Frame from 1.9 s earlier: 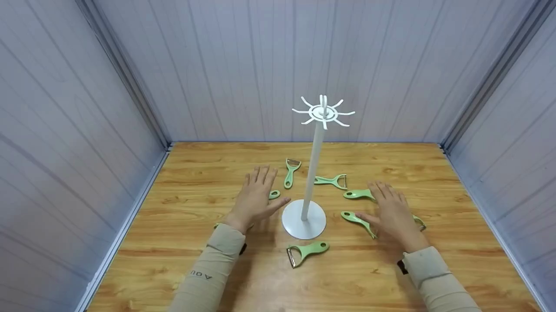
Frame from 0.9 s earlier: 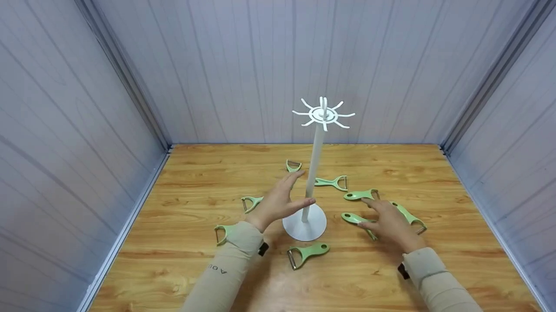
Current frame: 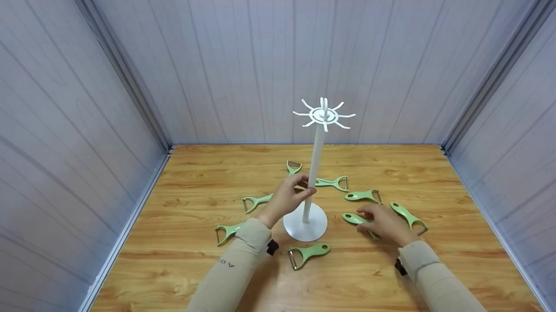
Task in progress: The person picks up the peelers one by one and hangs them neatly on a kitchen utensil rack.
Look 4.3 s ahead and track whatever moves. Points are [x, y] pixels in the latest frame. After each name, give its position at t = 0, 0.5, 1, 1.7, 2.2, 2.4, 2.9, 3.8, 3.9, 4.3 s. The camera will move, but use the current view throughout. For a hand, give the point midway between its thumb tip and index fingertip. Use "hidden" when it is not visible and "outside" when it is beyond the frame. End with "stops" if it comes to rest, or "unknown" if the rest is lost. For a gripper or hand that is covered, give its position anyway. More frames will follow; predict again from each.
green peeler: [358, 221] [358, 222] [358, 213] [355, 194] [354, 182] [354, 178] [357, 168] [358, 146] [357, 144] [350, 141]
right hand: [354, 217] [352, 223] [352, 210] [350, 193] [350, 182] [351, 177] [352, 167] [355, 145] [354, 142] [347, 139]

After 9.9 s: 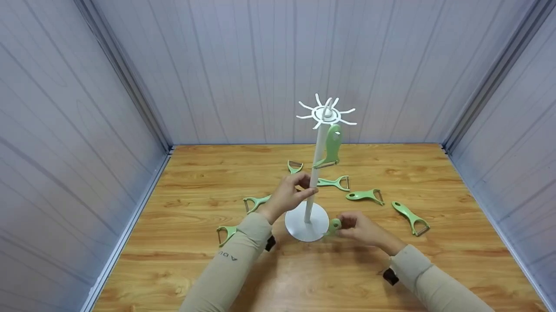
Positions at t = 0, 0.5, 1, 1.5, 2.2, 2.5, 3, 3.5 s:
green peeler: [331, 230] [342, 214] [350, 197] [354, 188] [366, 160] [369, 151] [367, 141] [356, 139]
right hand: [332, 230] [337, 206] [345, 187] [347, 181] [360, 154] [362, 144] [360, 133] [352, 131]

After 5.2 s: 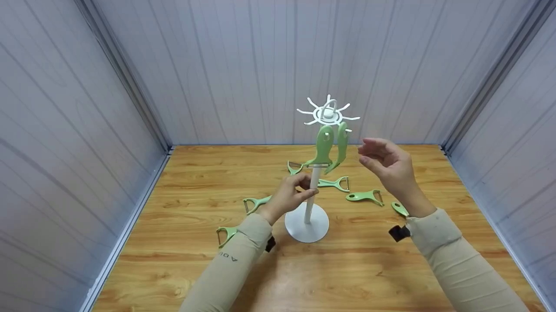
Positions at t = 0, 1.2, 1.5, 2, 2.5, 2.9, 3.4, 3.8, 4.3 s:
green peeler: [365, 197] [365, 197] [365, 197] [365, 197] [363, 196] [363, 197] [362, 204] [362, 195] [366, 182]
right hand: [358, 150] [363, 168] [361, 174] [360, 182] [359, 190] [358, 193] [359, 201] [358, 193] [361, 180]

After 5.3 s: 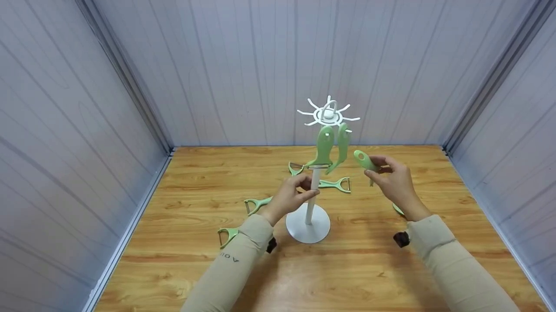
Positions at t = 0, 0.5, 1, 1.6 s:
green peeler: [368, 166] [371, 154] [373, 142] [367, 133]
right hand: [363, 163] [367, 153] [370, 142] [362, 132]

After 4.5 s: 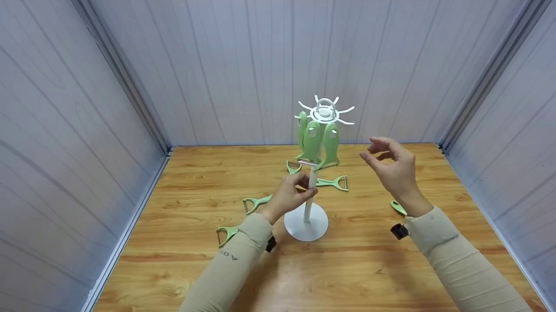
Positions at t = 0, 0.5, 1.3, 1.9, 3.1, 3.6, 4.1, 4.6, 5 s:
green peeler: [398, 208] [398, 208] [398, 208] [398, 208] [406, 213] [402, 206] [395, 193] [386, 181] [381, 173]
right hand: [363, 147] [378, 155] [392, 179] [394, 195] [401, 210] [397, 201] [389, 189] [382, 179] [377, 171]

